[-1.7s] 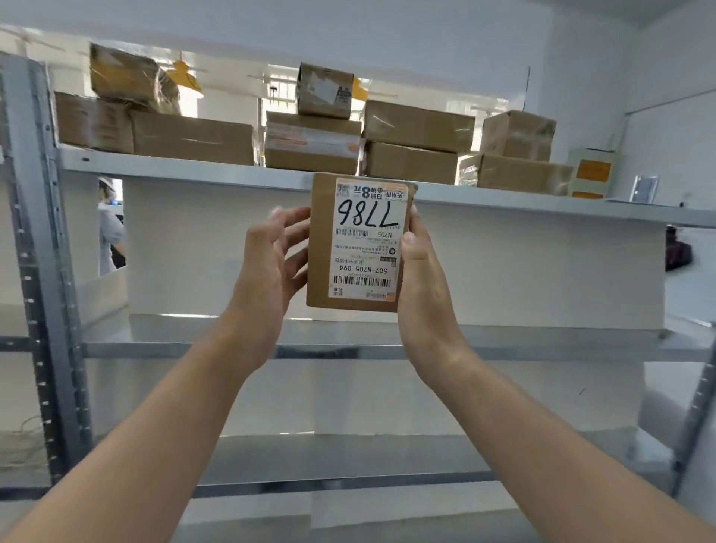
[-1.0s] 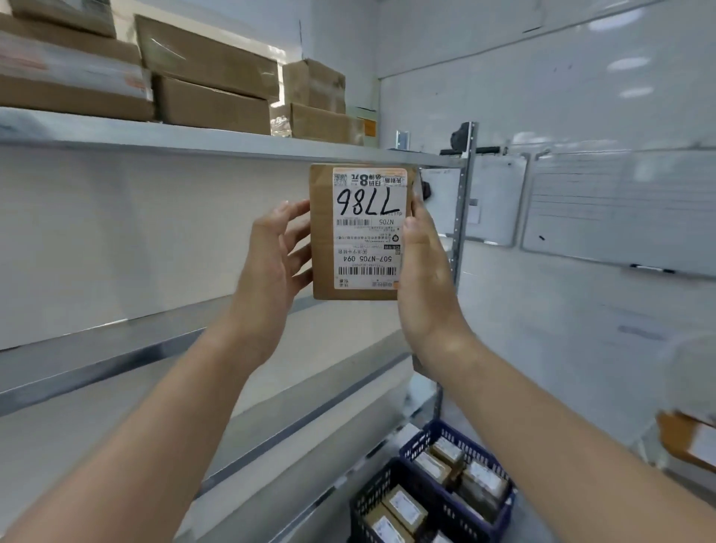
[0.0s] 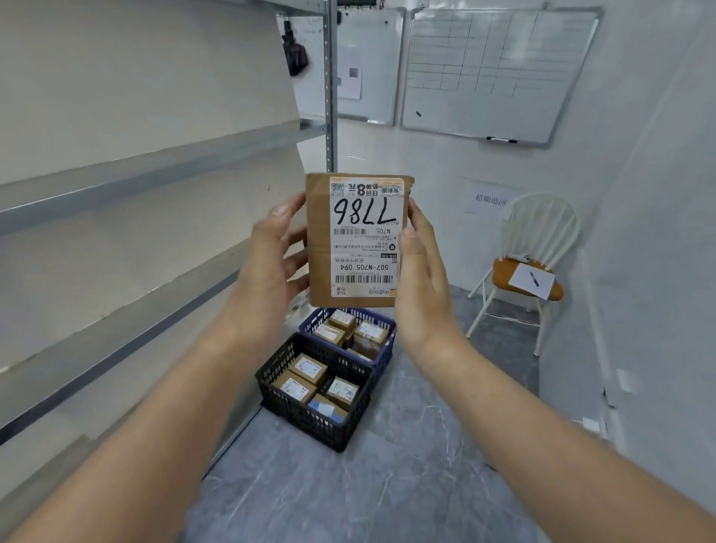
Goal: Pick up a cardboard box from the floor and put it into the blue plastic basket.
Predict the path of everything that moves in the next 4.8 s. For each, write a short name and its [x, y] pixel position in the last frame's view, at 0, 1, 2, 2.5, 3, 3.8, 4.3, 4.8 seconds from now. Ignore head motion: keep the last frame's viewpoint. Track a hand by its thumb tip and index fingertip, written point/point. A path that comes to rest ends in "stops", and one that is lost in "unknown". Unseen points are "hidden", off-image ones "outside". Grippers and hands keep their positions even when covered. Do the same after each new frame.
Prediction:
cardboard box with label marked 7786: [356, 240] [392, 230] [366, 242] [357, 284] [354, 320] [358, 340] [358, 337] [355, 327]
left hand: [288, 204]/[315, 189] [367, 212]/[374, 211] [346, 244]/[351, 244] [340, 291]/[347, 291] [343, 321]/[348, 324] [350, 343]/[356, 343] [350, 342]/[354, 339] [333, 312]/[329, 313]
right hand: [410, 226]/[406, 196] [414, 236]/[407, 225] [373, 239]/[367, 242] [360, 277]/[353, 283] [356, 317]/[356, 322] [359, 337]/[356, 345] [357, 331]/[354, 338] [340, 301]/[333, 306]

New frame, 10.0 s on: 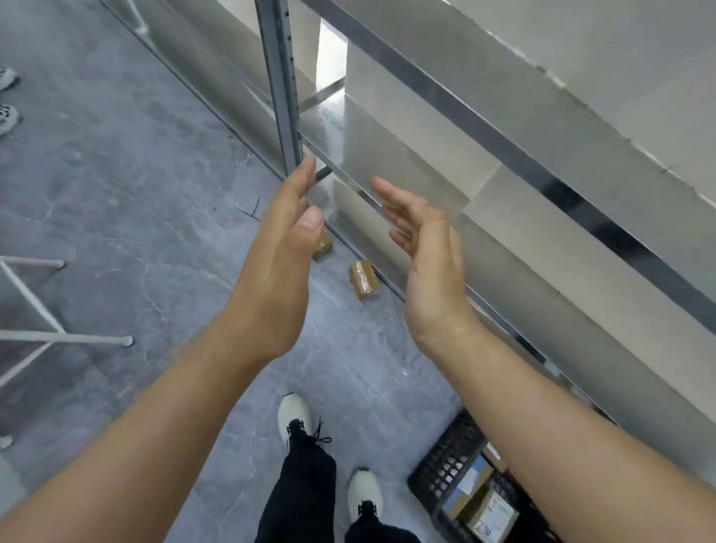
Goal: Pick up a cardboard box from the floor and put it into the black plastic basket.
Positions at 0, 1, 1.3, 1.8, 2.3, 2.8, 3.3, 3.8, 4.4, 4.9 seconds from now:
small cardboard box with label marked 7917: [364, 279] [364, 279] [364, 279] [359, 279] [350, 283] [347, 268] [332, 230] [328, 84] hidden hidden
left hand: [312, 205]/[312, 155] [342, 240]/[343, 237] [344, 249]/[351, 254] [343, 265]/[352, 271] [332, 267]/[343, 273] [328, 248]/[339, 251] [304, 201]/[320, 208] [263, 21]/[302, 37] unknown
right hand: [419, 198]/[374, 174] [367, 244]/[358, 241] [364, 254]/[360, 267] [374, 268]/[366, 272] [364, 276]/[355, 281] [356, 253]/[348, 258] [342, 214]/[340, 219] [342, 37]/[342, 47] unknown

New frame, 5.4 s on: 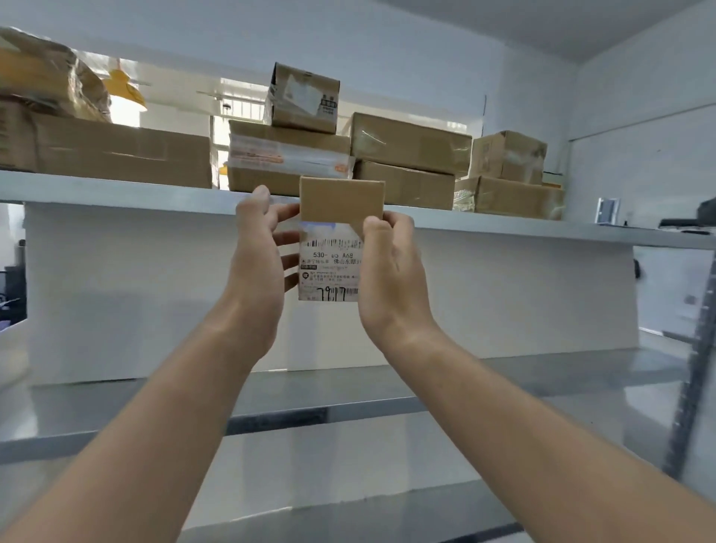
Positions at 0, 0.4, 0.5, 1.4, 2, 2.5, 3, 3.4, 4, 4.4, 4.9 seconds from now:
small cardboard box with label marked 7917: [338, 238] [488, 276] [553, 297] outside outside outside outside outside outside outside outside
left hand: [259, 190]/[316, 204] [415, 227]/[465, 242] [468, 242]/[521, 259] outside outside outside outside outside outside outside outside
right hand: [370, 218]/[356, 222] [534, 247]/[521, 253] [609, 271]/[584, 271] outside outside outside outside outside outside outside outside

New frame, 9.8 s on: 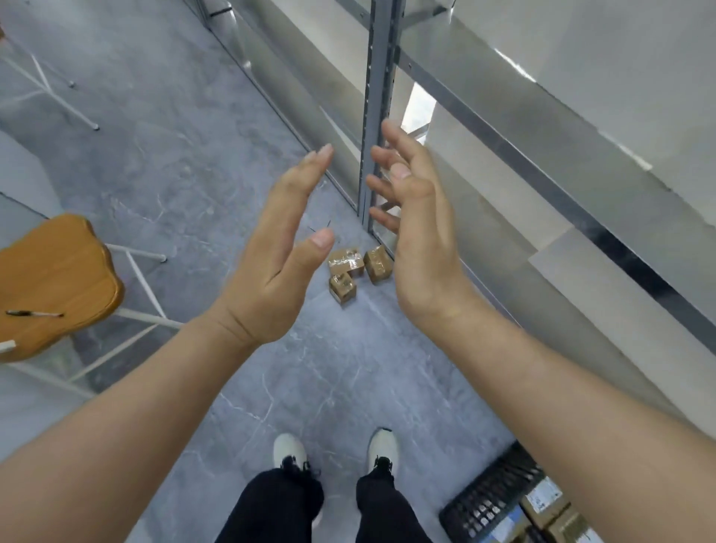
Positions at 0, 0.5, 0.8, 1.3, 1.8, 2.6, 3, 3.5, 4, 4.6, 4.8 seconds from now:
printed cardboard box with label marked 69: [342, 288] [342, 288] [342, 288] [345, 286] [347, 282] [346, 209] [350, 100] outside hidden hidden hidden
left hand: [328, 220]/[325, 155] [314, 192]/[322, 174] [326, 226]/[331, 215] [336, 270]/[338, 271] [338, 264]/[343, 272] [322, 181]/[339, 183] [310, 62]/[333, 63] outside unknown
right hand: [399, 166]/[382, 120] [342, 187]/[344, 174] [347, 224]/[349, 218] [353, 278]/[351, 282] [361, 274]/[349, 276] [353, 196]/[355, 194] [359, 88]/[355, 72] outside unknown

